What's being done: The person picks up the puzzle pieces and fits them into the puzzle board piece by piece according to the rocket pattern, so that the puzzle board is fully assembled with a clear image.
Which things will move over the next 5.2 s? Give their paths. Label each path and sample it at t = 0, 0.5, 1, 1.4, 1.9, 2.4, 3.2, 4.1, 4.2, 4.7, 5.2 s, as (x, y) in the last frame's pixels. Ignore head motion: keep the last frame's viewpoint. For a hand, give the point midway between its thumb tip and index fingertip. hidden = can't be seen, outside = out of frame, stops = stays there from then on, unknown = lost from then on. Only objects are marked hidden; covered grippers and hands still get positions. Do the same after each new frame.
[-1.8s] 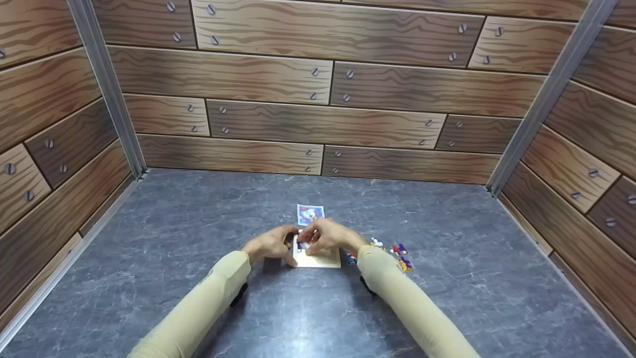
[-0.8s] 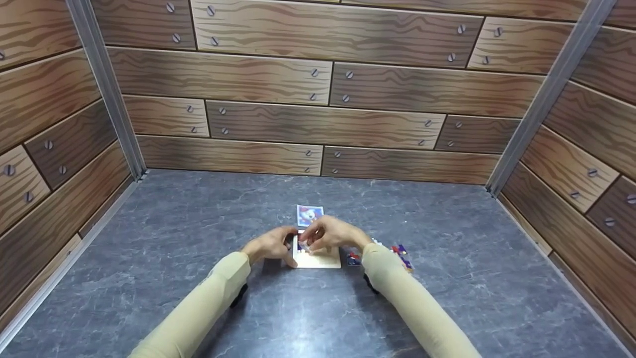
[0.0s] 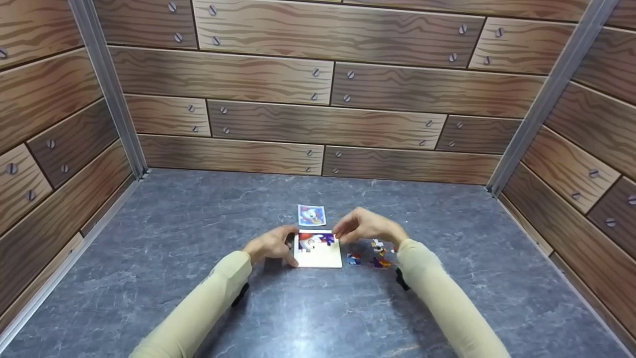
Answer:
white puzzle piece with black and yellow spots: (378, 248) (378, 248) (378, 248) (378, 247) (377, 245) (378, 243) (371, 240) (354, 239) (352, 238) (335, 241) (318, 246)
right hand: (346, 241) (366, 245) (383, 248) (387, 249) (383, 250) (384, 250) (376, 241) (360, 237) (357, 238) (341, 239) (328, 245)

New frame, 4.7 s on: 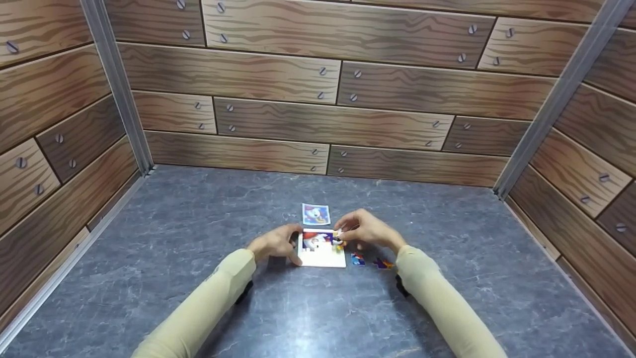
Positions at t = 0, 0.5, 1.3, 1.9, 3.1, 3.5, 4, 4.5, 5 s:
white puzzle piece with black and yellow spots: (339, 241) (322, 245) stops
right hand: (345, 239) (332, 245) (329, 248) (327, 252) (333, 247) (344, 243) (366, 246) (387, 250) (404, 249)

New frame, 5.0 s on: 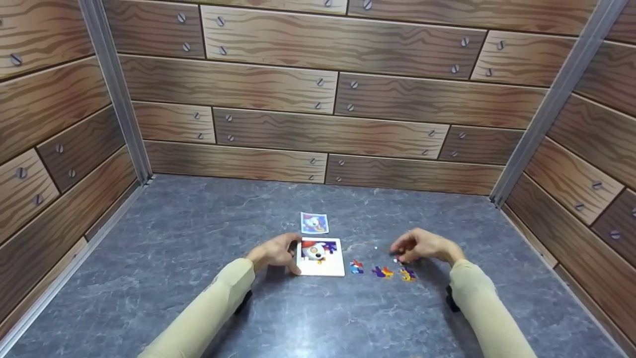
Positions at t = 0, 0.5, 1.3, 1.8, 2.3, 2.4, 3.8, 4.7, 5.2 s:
red and purple puzzle piece: (400, 258) (401, 259) (402, 255) (395, 253) (379, 253) (376, 254) (336, 255) stops
right hand: (402, 258) (407, 260) (408, 260) (400, 254) (384, 255) (381, 255) (344, 257) (338, 257) (338, 257)

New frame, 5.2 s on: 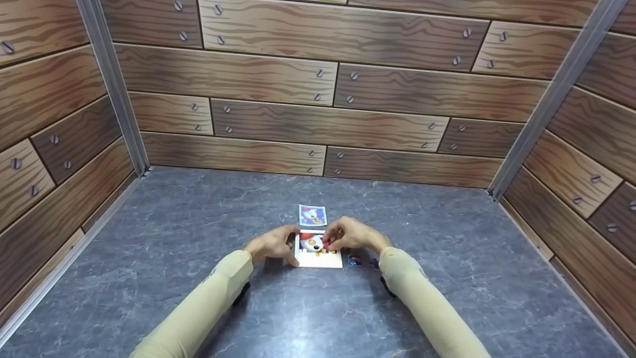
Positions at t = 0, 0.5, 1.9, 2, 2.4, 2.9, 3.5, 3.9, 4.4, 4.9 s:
light blue and red puzzle piece: (355, 260) (355, 260) (355, 260) (355, 260) (355, 260) (354, 258) (353, 254) (348, 252) (335, 252) (323, 256)
right hand: (336, 249) (335, 249) (342, 251) (345, 252) (358, 261) (362, 264) (359, 259) (355, 252) (343, 252) (333, 256)

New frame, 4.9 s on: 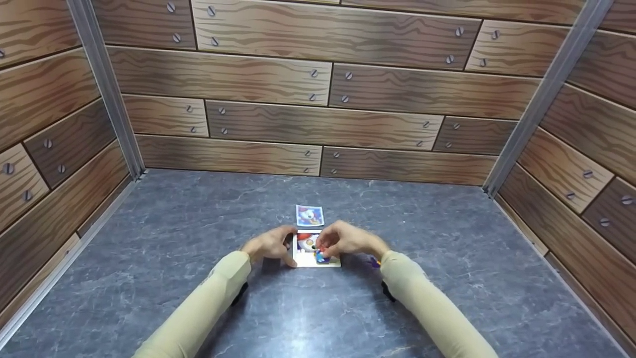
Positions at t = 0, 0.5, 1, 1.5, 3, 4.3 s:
light blue and red puzzle piece: (321, 256) (310, 257) (305, 256) stops
right hand: (331, 256) (320, 259) (315, 258) (314, 258) (319, 252) (355, 257)

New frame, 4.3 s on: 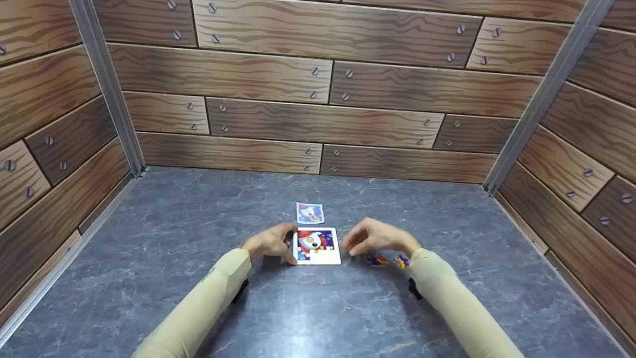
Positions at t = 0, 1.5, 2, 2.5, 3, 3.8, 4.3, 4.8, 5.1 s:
purple and orange puzzle piece: (378, 261) (376, 259) (375, 259) (373, 256) (360, 256) (335, 249) (320, 254) stops
right hand: (355, 254) (381, 263) (381, 264) (380, 261) (366, 255) (345, 252) (333, 255) (328, 255) (327, 257)

